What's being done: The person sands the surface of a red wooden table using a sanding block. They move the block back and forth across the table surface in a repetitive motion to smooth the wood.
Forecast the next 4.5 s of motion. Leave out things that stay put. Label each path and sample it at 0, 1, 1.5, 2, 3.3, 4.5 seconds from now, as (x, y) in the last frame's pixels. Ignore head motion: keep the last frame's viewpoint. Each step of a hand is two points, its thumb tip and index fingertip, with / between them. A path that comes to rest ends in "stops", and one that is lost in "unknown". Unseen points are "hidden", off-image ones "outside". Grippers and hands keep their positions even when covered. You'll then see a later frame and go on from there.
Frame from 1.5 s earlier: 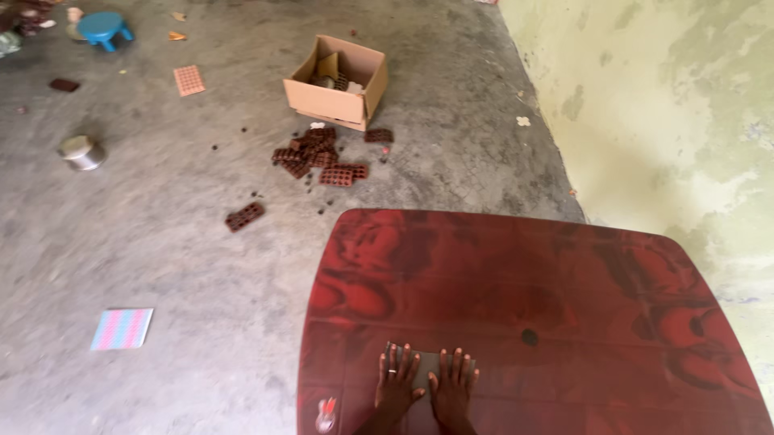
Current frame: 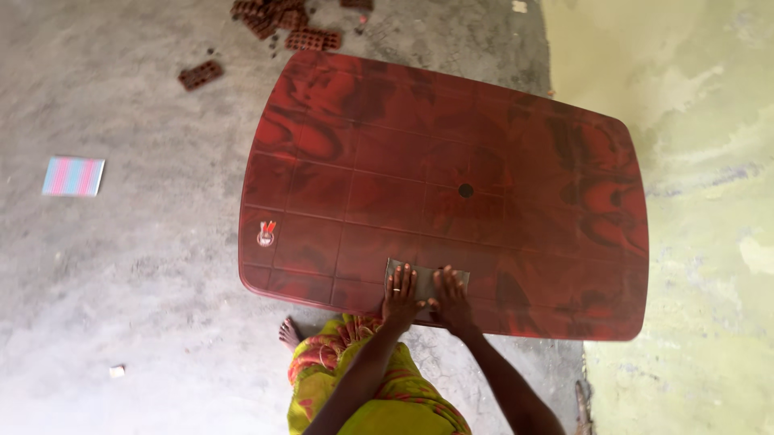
folded grey sanding sheet: (427, 284) (333, 276) (325, 228) (325, 178) (370, 88) (374, 212)
left hand: (429, 299)/(416, 266) (335, 290)/(310, 254) (321, 238)/(302, 210) (325, 183)/(304, 158) (369, 93)/(363, 73) (369, 217)/(365, 191)
right hand: (424, 298)/(434, 267) (328, 286)/(338, 259) (321, 241)/(335, 217) (322, 184)/(335, 162) (371, 84)/(378, 71) (374, 215)/(386, 195)

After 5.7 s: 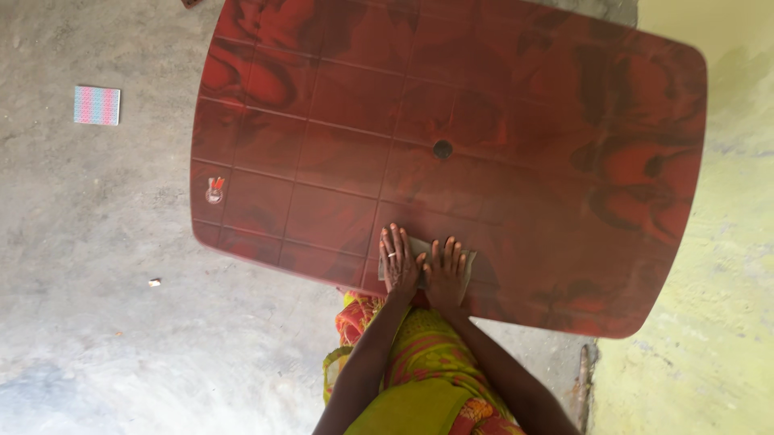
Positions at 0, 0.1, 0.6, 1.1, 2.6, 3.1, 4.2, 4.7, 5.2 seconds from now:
folded grey sanding sheet: (426, 266) (426, 263) (430, 211) (436, 139) (530, 124) (522, 197) (450, 271) (547, 290) (563, 262)
left hand: (424, 252)/(400, 229) (423, 248)/(398, 226) (429, 197)/(403, 174) (434, 126)/(410, 106) (532, 118)/(507, 88) (526, 192)/(503, 164) (448, 277)/(427, 253) (539, 301)/(532, 266) (558, 274)/(546, 242)
right hand: (424, 265)/(436, 242) (425, 262)/(436, 239) (430, 209)/(441, 188) (435, 141)/(445, 119) (535, 122)/(549, 95) (530, 194)/(545, 171) (448, 274)/(461, 249) (549, 288)/(572, 266) (561, 274)/(570, 249)

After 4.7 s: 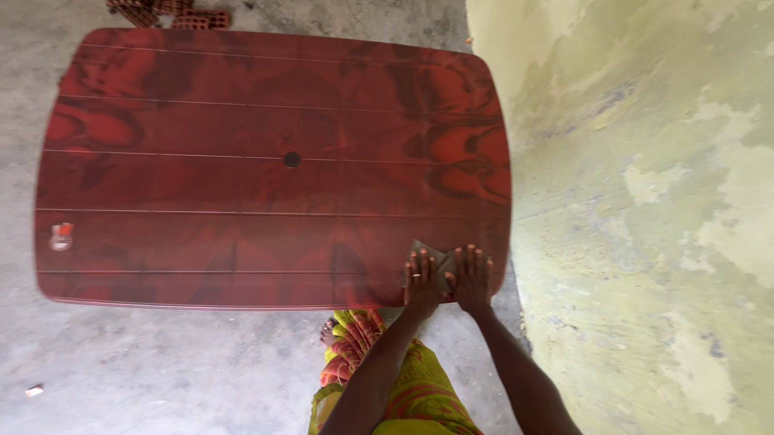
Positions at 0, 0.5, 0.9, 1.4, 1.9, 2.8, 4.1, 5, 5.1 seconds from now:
folded grey sanding sheet: (446, 274) (455, 246) (449, 223) (375, 214) (378, 203) (474, 178) (416, 196) (244, 222) (245, 221)
left hand: (444, 289)/(430, 256) (456, 259)/(438, 231) (447, 237)/(429, 207) (376, 228)/(353, 203) (385, 214)/(369, 191) (467, 205)/(467, 173) (426, 219)/(404, 193) (251, 245)/(231, 221) (253, 243)/(235, 219)
right hand: (445, 270)/(460, 245) (455, 257)/(457, 232) (445, 231)/(450, 207) (374, 224)/(372, 202) (382, 211)/(377, 189) (469, 179)/(482, 152) (411, 209)/(415, 184) (239, 246)/(237, 222) (243, 239)/(239, 215)

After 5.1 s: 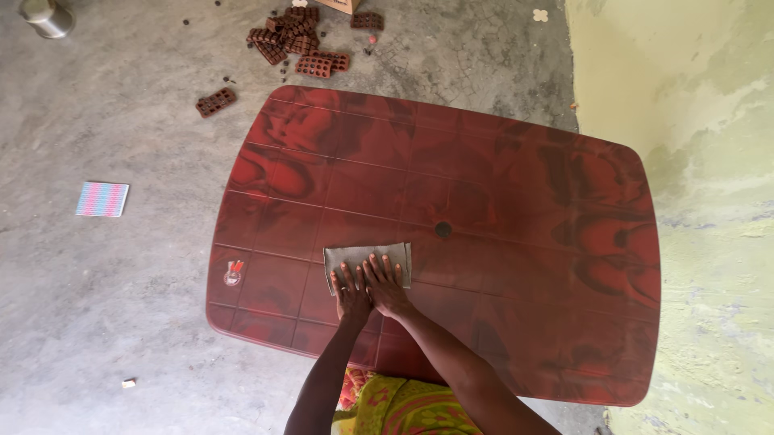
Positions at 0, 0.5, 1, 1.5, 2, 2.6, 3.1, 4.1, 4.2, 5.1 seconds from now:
folded grey sanding sheet: (368, 267) (439, 249) (446, 239) (316, 238) (301, 222) (360, 188) (471, 227) (349, 204) (328, 203) (342, 267)
left hand: (371, 289)/(358, 262) (449, 272)/(437, 243) (443, 278)/(439, 237) (325, 267)/(308, 236) (309, 243)/(293, 217) (372, 215)/(361, 183) (471, 258)/(473, 231) (347, 222)/(339, 191) (327, 221)/(317, 190) (346, 304)/(333, 262)
right hand: (366, 285)/(364, 260) (439, 260)/(444, 235) (444, 250)/(454, 227) (310, 268)/(316, 237) (306, 241)/(301, 220) (365, 202)/(368, 181) (480, 242)/(483, 217) (340, 219)/(341, 194) (320, 219)/(320, 195) (337, 296)/(337, 266)

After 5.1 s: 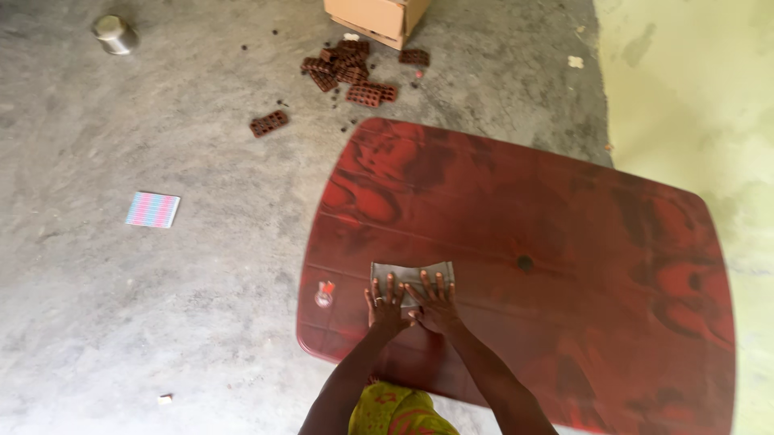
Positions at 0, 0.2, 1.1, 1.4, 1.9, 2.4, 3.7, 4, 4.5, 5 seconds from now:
folded grey sanding sheet: (412, 285) (453, 319) (427, 323) (356, 299) (434, 332) (409, 306) (508, 313) (514, 314) (515, 333) (487, 300)
left hand: (415, 323)/(403, 280) (452, 356)/(444, 313) (407, 368)/(409, 322) (342, 342)/(338, 299) (406, 371)/(416, 332) (384, 329)/(389, 294) (504, 353)/(499, 319) (510, 338)/(505, 302) (520, 357)/(506, 321) (488, 322)/(478, 289)
right hand: (408, 314)/(407, 284) (445, 348)/(447, 316) (414, 343)/(423, 311) (352, 332)/(353, 300) (430, 355)/(439, 323) (401, 316)/(421, 292) (523, 338)/(533, 314) (515, 321)/(526, 294) (518, 349)/(529, 320) (487, 313)/(500, 284)

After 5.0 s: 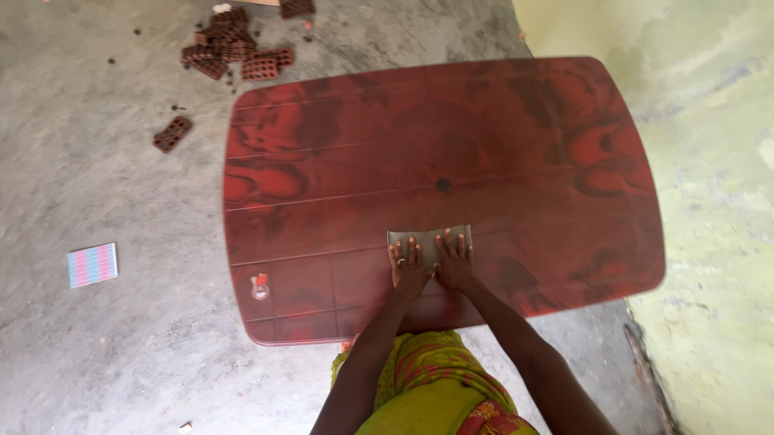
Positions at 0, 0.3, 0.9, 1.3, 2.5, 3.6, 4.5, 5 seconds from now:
folded grey sanding sheet: (429, 250) (375, 262) (326, 249) (326, 204) (387, 176) (428, 241) (325, 276) (329, 246)
left hand: (436, 270)/(419, 242) (377, 288)/(362, 253) (330, 265)/(313, 238) (328, 220)/(314, 194) (391, 213)/(377, 168) (432, 247)/(412, 220) (332, 281)/(305, 255) (326, 243)/(305, 220)
right hand: (432, 263)/(435, 231) (371, 284)/(369, 249) (322, 267)/(317, 240) (321, 221)/(318, 195) (382, 194)/(383, 167) (426, 246)/(434, 218) (339, 293)/(331, 268) (327, 240)/(331, 215)

